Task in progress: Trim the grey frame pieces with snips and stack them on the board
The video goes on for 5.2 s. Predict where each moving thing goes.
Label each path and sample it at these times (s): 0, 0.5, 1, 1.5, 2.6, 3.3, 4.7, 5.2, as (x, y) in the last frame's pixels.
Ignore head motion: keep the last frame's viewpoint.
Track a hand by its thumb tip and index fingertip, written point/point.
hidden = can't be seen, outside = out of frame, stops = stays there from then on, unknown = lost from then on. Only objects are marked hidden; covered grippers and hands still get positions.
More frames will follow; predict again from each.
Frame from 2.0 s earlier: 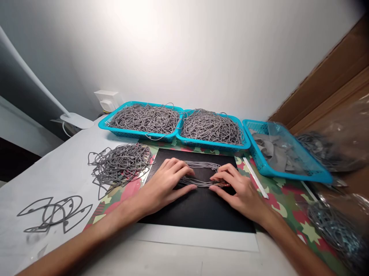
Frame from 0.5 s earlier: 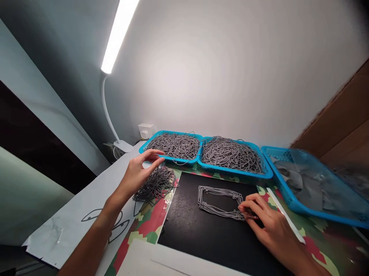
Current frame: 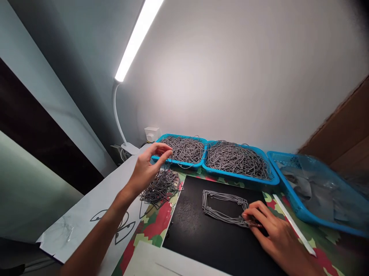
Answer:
red-handled snips: (254, 222) (256, 222) (267, 225) outside (268, 261) (268, 263) (270, 233) (271, 229)
grey frame piece: (163, 175) (150, 169) outside (213, 272) (224, 255) (227, 253) (235, 249) (230, 233)
left hand: (172, 151)/(170, 152) (162, 140)/(159, 140) outside/(247, 269) (193, 253)/(185, 249) (205, 239)/(204, 242) (206, 272)/(200, 260) (216, 231)/(206, 234) (208, 209)/(205, 213)
right hand: (253, 220)/(245, 218) (255, 219)/(246, 217) (256, 215)/(254, 220) (238, 272)/(243, 275) (253, 275)/(259, 267) (254, 268)/outside (251, 228)/(250, 231) (252, 221)/(253, 224)

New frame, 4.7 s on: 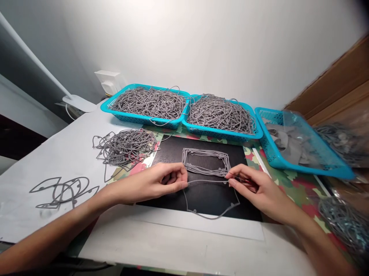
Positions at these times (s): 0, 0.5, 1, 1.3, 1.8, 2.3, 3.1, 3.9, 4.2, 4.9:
red-handled snips: (245, 181) (246, 177) (242, 162) (240, 161) (239, 163) (242, 166) (242, 166) (242, 194) (232, 203) (221, 194)
grey frame piece: (210, 198) (207, 186) (207, 162) (206, 162) hidden hidden hidden hidden hidden hidden
grey frame piece: hidden hidden hidden hidden hidden hidden (118, 137) (195, 212) (194, 205) (193, 201)
left hand: (193, 186)/(182, 190) (185, 167)/(181, 171) (187, 149)/(186, 152) (186, 147)/(186, 149) (179, 141)/(179, 143) (163, 140)/(161, 144) (120, 100)/(122, 108) (205, 189)/(202, 194) (185, 174)/(187, 174) (177, 175)/(168, 180)
right hand: (228, 179)/(227, 181) (230, 173)/(230, 175) (227, 155)/(228, 160) (225, 153)/(226, 158) (226, 153)/(227, 153) (230, 157)/(230, 161) (231, 159)/(230, 161) (225, 184)/(222, 191) (212, 197)/(221, 203) (219, 190)/(217, 198)

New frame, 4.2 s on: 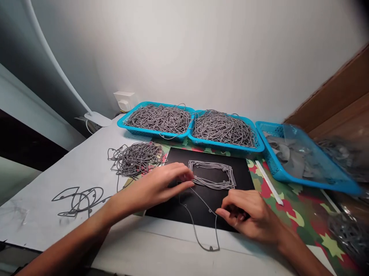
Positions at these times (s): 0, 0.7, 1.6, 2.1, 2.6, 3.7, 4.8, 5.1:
red-handled snips: (238, 215) (226, 207) (237, 217) (245, 201) (241, 205) (252, 197) (250, 186) (248, 197)
grey frame piece: (201, 217) (199, 213) (202, 205) (204, 207) (202, 211) (209, 202) (211, 189) (208, 201)
left hand: (193, 186)/(193, 186) (184, 187)/(175, 191) (188, 188)/(181, 190) (187, 192)/(180, 193) (187, 195)/(179, 197) (188, 187)/(181, 194) (193, 176)/(187, 181) (194, 190)/(183, 196)
right hand: (217, 209)/(227, 216) (225, 203)/(222, 211) (232, 216)/(232, 223) (227, 199)/(231, 203) (226, 205)/(228, 206) (236, 196)/(232, 196) (235, 182)/(234, 185) (230, 192)/(230, 197)

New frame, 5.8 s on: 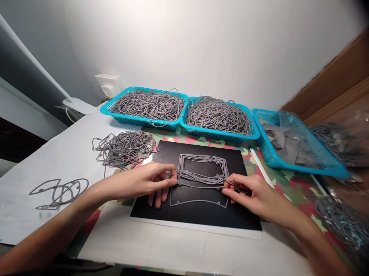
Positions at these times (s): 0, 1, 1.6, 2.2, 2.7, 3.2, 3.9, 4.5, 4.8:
red-handled snips: (240, 189) (237, 194) (231, 202) (232, 201) (231, 201) (232, 203) (235, 197) (238, 195) (236, 198)
left hand: (183, 182)/(172, 188) (181, 189)/(173, 188) (180, 188)/(171, 190) (188, 208)/(184, 197) (188, 208)/(185, 200) (186, 204)/(186, 198) (177, 183)/(170, 187) (180, 185)/(169, 189) (181, 187)/(175, 189)
right hand: (222, 190)/(227, 197) (220, 196)/(219, 194) (212, 208)/(209, 198) (216, 201)/(213, 199) (220, 201)/(216, 204) (218, 202)/(212, 201) (224, 193)/(225, 195) (226, 192)/(227, 195) (224, 195)/(223, 197)

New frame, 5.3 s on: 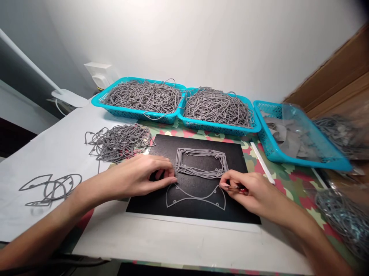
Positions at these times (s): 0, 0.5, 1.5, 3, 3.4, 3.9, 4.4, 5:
red-handled snips: (236, 189) (234, 191) (233, 193) (231, 195) (228, 196) (227, 198) (228, 197) (221, 197)
grey frame piece: (196, 198) (196, 200) (196, 204) (196, 206) stops
left hand: (177, 180)/(168, 184) (178, 180)/(174, 186) (179, 182)/(174, 188) (180, 188)/(177, 193) (180, 189)/(180, 193) (184, 191)/(182, 195) (182, 193)/(175, 194) (186, 188)/(184, 190)
right hand: (229, 188)/(226, 191) (224, 190)/(221, 194) (222, 192)/(219, 196) (222, 193)/(217, 196) (218, 196)/(212, 196) (219, 196)/(214, 197) (217, 194)/(216, 195) (213, 192)/(210, 194)

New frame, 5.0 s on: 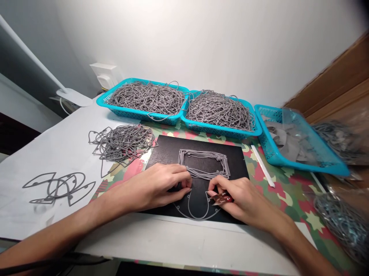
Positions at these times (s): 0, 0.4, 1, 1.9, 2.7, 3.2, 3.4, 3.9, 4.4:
grey frame piece: (198, 208) (198, 208) (197, 203) (197, 202) (197, 201) stops
left hand: (188, 188)/(185, 191) (185, 187)/(180, 191) (194, 182)/(188, 184) (189, 177)/(186, 183) (192, 180)/(185, 184) (193, 177)/(188, 183) (192, 175)/(187, 180) (193, 193)/(193, 184) (194, 195)/(198, 182)
right hand: (213, 194)/(211, 196) (214, 195)/(213, 197) (211, 189)/(210, 193) (210, 185)/(208, 190) (210, 187)/(212, 191) (207, 184)/(207, 188) (208, 184)/(207, 186) (211, 196)/(204, 192) (210, 196)/(199, 187)

